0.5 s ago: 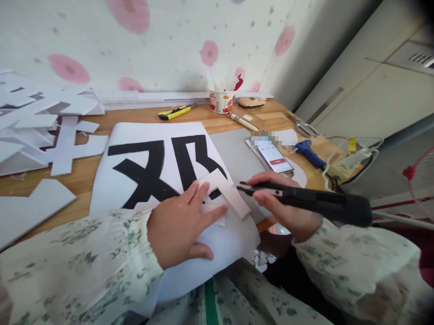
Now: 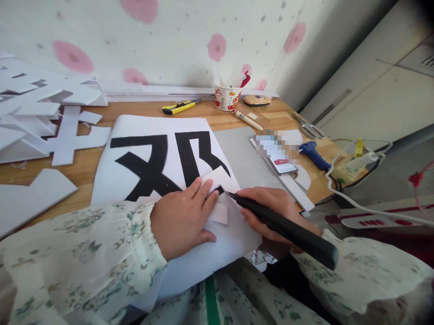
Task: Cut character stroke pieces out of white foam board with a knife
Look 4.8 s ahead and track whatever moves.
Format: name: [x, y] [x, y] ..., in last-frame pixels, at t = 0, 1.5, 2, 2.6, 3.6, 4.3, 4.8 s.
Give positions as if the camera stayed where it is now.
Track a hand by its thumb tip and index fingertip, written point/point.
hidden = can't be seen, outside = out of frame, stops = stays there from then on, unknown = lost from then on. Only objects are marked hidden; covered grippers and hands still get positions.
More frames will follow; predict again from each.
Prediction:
black utility knife: [285, 227] [286, 249] [283, 252] [289, 265] [310, 287] [296, 253] [293, 263]
left hand: [210, 235]/[215, 195] [209, 214]/[216, 195] stops
right hand: [245, 210]/[238, 198] [245, 219]/[237, 207] [247, 221]/[238, 210] [250, 226]/[241, 216] [263, 244]/[254, 230] [252, 224]/[245, 210] [253, 230]/[245, 216]

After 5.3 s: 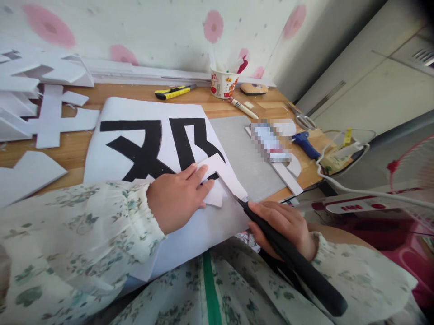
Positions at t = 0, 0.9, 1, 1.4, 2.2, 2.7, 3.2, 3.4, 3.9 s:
black utility knife: [292, 255] [282, 275] [293, 270] [290, 242] [268, 214] [271, 219] [271, 225] [275, 231] [291, 249]
right hand: [255, 222]/[247, 206] [252, 235]/[247, 226] [257, 233]/[255, 220] [252, 217]/[248, 200] [237, 196]/[231, 185] [238, 199]/[231, 188] [240, 203]/[232, 192] [242, 206]/[235, 194] [252, 220]/[245, 206]

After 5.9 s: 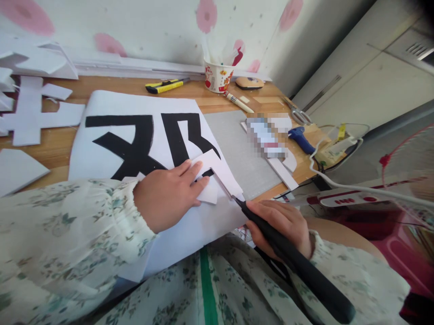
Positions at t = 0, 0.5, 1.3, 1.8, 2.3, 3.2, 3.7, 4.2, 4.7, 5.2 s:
black utility knife: [293, 257] [286, 261] [276, 269] [286, 266] [270, 267] [269, 252] [252, 251] [285, 198] [260, 208] [260, 216]
left hand: [195, 198]/[205, 180] [195, 197]/[205, 179] [195, 197]/[204, 178] [196, 197]/[205, 179] [196, 198]/[205, 179] [196, 198]/[203, 180] [196, 196]/[213, 182] [195, 198]/[204, 182] stops
right hand: [252, 222]/[246, 206] [250, 225]/[248, 209] [247, 229]/[240, 218] [251, 227]/[247, 214] [240, 229]/[236, 218] [240, 217]/[234, 202] [230, 221]/[223, 206] [241, 190]/[237, 176] [229, 191]/[220, 180] [230, 196]/[222, 185]

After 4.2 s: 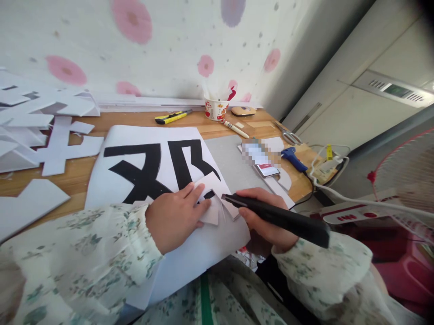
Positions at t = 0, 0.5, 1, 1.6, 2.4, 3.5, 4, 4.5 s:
black utility knife: [279, 218] [258, 228] [259, 235] [271, 259] [283, 254] [241, 175] [243, 220] [244, 222]
white foam board stroke piece: [206, 184] [205, 185] [206, 186] [206, 186] [206, 187] [194, 199] stops
left hand: [198, 219]/[207, 203] [200, 221]/[207, 202] [200, 218]/[206, 203] [200, 221]/[207, 204] [197, 218]/[204, 201] [182, 220]/[192, 204] stops
right hand: [241, 211]/[236, 198] [230, 212]/[221, 202] [232, 216]/[223, 207] [241, 232]/[233, 218] [242, 230]/[237, 214] [218, 174]/[211, 162] [226, 210]/[207, 198] [226, 225]/[213, 206]

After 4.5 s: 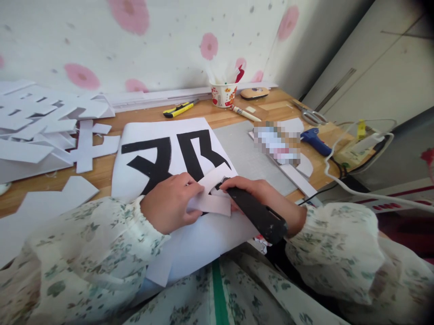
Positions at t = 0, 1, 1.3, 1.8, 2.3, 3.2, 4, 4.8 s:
black utility knife: [256, 211] [260, 189] [262, 187] [276, 166] [301, 149] [329, 137] [315, 126] [267, 135]
white foam board stroke piece: [205, 191] [207, 189] [206, 189] [195, 168] [171, 146] [195, 187] [192, 191] [200, 190]
left hand: [196, 208]/[201, 194] [194, 206]/[202, 195] [194, 206]/[201, 191] [183, 182]/[189, 172] [166, 171]/[141, 147] [168, 169]/[170, 148] [194, 154]/[204, 160] [202, 164]/[210, 177]
right hand: [237, 214]/[223, 196] [242, 188]/[236, 172] [242, 187]/[238, 171] [244, 160]/[246, 150] [262, 126]/[275, 115] [273, 134]/[275, 116] [336, 133]/[314, 76] [269, 151]/[261, 161]

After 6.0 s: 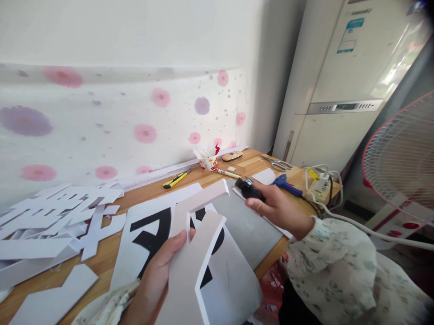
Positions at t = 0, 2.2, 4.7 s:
black utility knife: [250, 190] [233, 206] [232, 212]
white foam board stroke piece: [190, 255] [194, 259] [189, 267]
left hand: [192, 238]/[197, 236] [191, 234]/[196, 236] [188, 243]/[196, 250]
right hand: [244, 203]/[251, 206] [233, 211]/[232, 210] [231, 217]/[227, 214]

